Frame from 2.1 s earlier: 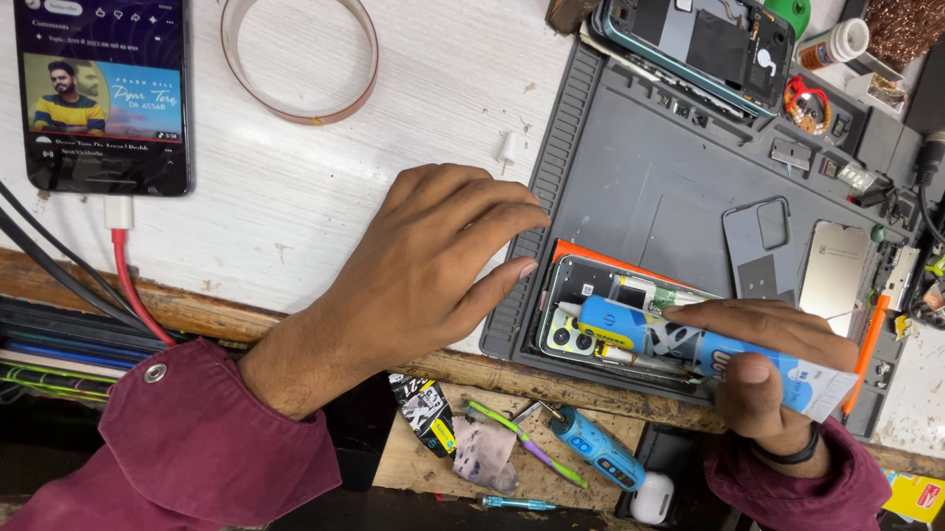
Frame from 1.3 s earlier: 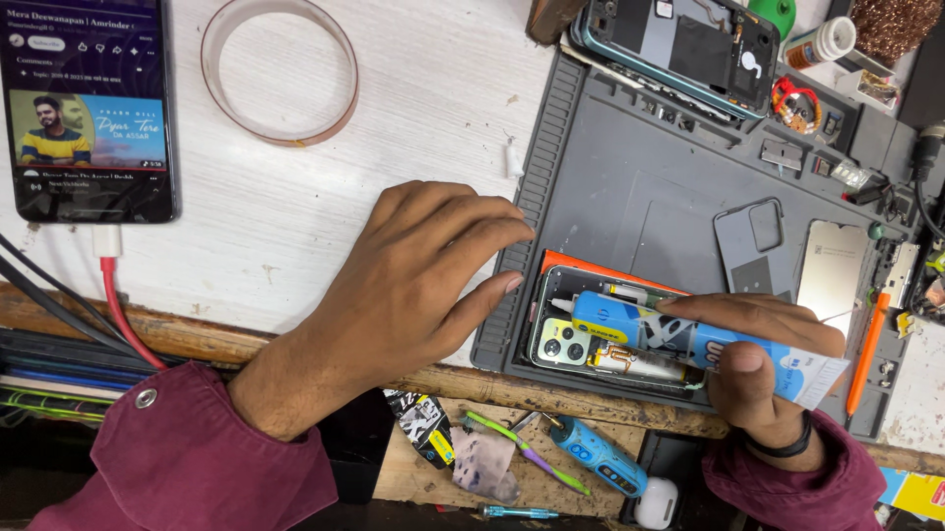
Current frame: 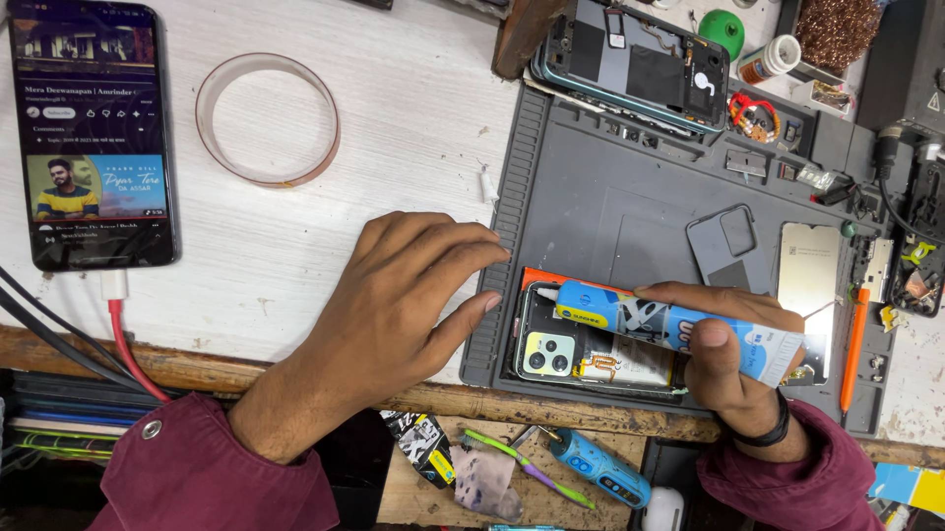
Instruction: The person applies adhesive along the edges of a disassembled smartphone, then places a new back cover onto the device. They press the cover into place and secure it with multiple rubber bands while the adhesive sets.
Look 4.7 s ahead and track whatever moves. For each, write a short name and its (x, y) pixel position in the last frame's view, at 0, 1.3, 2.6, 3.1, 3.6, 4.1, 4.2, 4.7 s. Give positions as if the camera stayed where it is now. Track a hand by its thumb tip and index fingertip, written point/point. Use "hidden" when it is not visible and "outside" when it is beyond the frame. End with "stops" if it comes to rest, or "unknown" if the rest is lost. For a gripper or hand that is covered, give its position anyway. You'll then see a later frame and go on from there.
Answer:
blue glue tube: (672, 326) (684, 324) (710, 334) (720, 337) (727, 340) (738, 347) (739, 346) (745, 349)
right hand: (705, 320)/(655, 294) (720, 323)/(672, 287) (750, 328)/(700, 297) (763, 336)/(707, 303) (772, 339)/(716, 308) (790, 343)/(725, 309) (792, 346)/(727, 309) (798, 349)/(736, 311)

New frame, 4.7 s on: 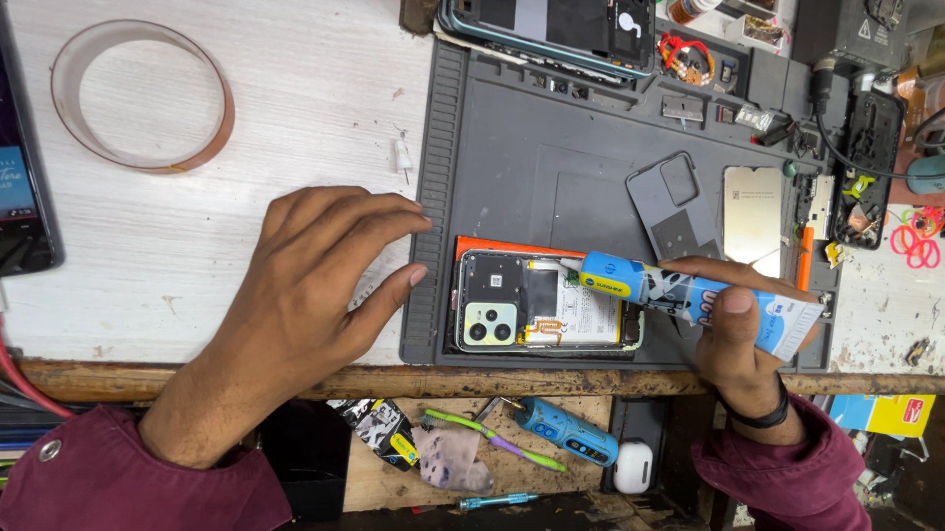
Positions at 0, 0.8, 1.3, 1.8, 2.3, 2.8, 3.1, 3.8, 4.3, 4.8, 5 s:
blue glue tube: (692, 298) (709, 304) (721, 308) (729, 311) (741, 314) (749, 318) (754, 320) (762, 327) (767, 330) (772, 336) (771, 340)
right hand: (740, 291)/(683, 261) (756, 298)/(699, 272) (773, 304)/(715, 276) (777, 311)/(719, 284) (792, 318)/(732, 290) (808, 323)/(742, 296) (811, 327)/(748, 299) (818, 330)/(756, 305) (825, 334)/(762, 308) (829, 342)/(763, 316) (830, 346)/(761, 320)

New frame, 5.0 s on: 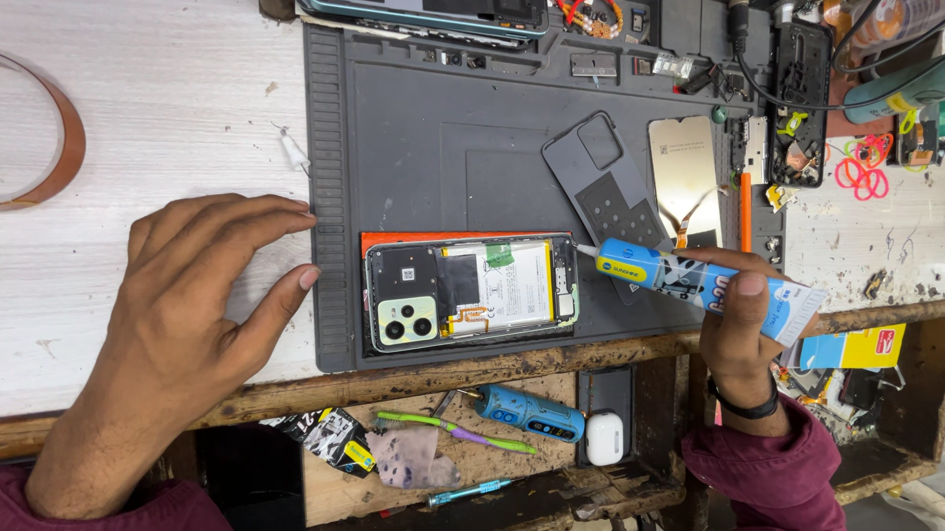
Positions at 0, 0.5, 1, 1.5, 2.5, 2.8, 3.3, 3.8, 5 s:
blue glue tube: (704, 285) (704, 295) (705, 307) (705, 315) (705, 327) (704, 331) (705, 339) (706, 346) (692, 351)
right hand: (755, 282)/(696, 266) (754, 292)/(694, 274) (754, 303)/(695, 284) (756, 313)/(693, 294) (757, 326)/(697, 301) (759, 332)/(695, 309) (758, 338)/(694, 317) (758, 346)/(693, 324) (745, 349)/(681, 326)

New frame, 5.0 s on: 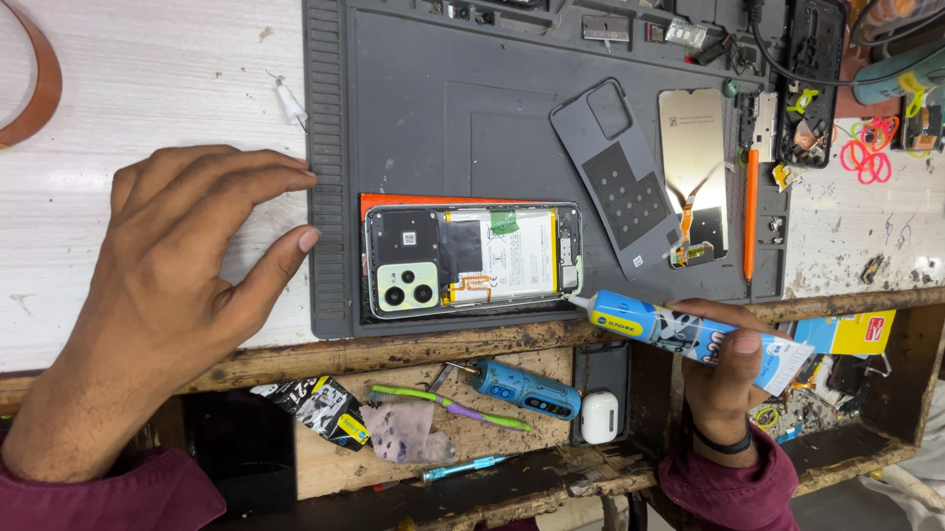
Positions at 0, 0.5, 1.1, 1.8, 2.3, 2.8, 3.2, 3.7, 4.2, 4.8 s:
blue glue tube: (695, 338) (690, 336) (681, 333) (670, 328) (657, 329) (645, 328) (633, 328) (623, 326) (608, 325) (592, 319)
left hand: (315, 242)/(303, 191) (318, 245)/(306, 194) (317, 248)/(308, 198) (324, 253)/(314, 199) (325, 256)/(314, 201) (322, 257)/(313, 205) (324, 260)/(313, 207) stops
right hand: (751, 338)/(685, 313) (746, 338)/(680, 313) (740, 332)/(671, 309) (727, 325)/(663, 298) (715, 327)/(649, 302) (700, 325)/(636, 299) (685, 322)/(626, 295) (677, 322)/(615, 294) (656, 320)/(600, 292) (642, 314)/(584, 290)

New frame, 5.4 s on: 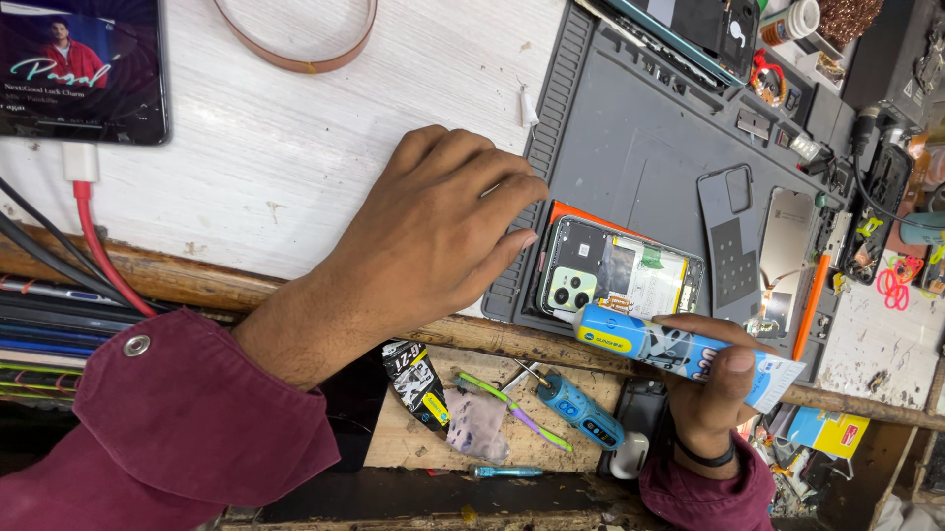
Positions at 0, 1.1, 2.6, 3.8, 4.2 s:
blue glue tube: (682, 353) (807, 391) (534, 307) (540, 374) (552, 361)
small white glue cap: (527, 108) (527, 108) (661, 267) (592, 337) (591, 341)
right hand: (744, 354)/(674, 322) (802, 409)/(753, 382) (687, 290)/(699, 255) (633, 365)/(632, 336) (627, 372)/(631, 347)

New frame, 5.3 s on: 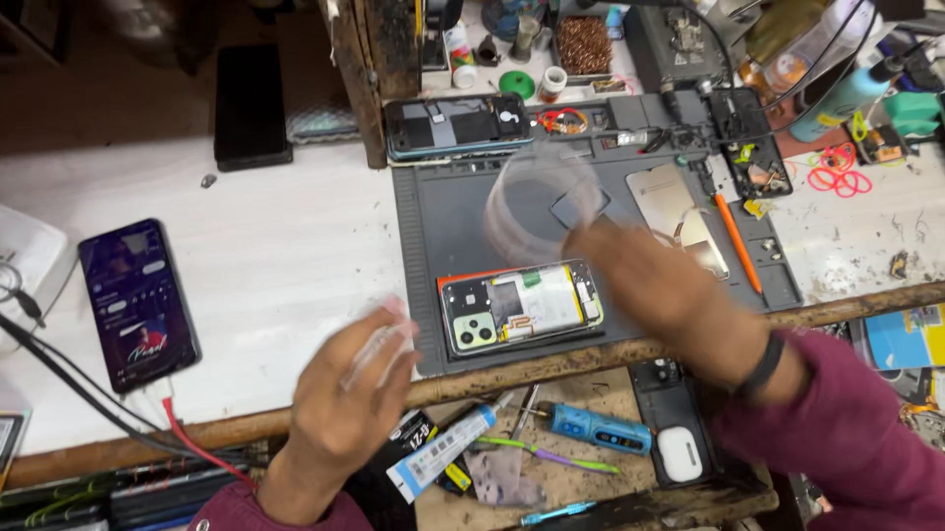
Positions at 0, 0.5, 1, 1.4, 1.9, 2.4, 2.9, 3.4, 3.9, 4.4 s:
phone back cover: (580, 209) (580, 209) (580, 209) (580, 209) (550, 394) (517, 402) (525, 377) (524, 397) (524, 399) (543, 487)
left hand: (415, 347)/(416, 321) (421, 317)/(416, 289) (410, 312)/(403, 284) (415, 325)/(409, 298) (498, 387)/(482, 324) (471, 384)/(468, 346) (473, 395)/(444, 357) (487, 408)/(489, 365) (487, 412)/(493, 375) (491, 497)/(545, 484)
right hand: (618, 270)/(587, 241) outside (676, 49)/(698, 6) (603, 275)/(633, 205) (579, 365)/(574, 335) (557, 405)/(510, 397) (572, 370)/(571, 320) (582, 387)/(571, 357) (583, 390)/(577, 368) (590, 520)/(570, 484)

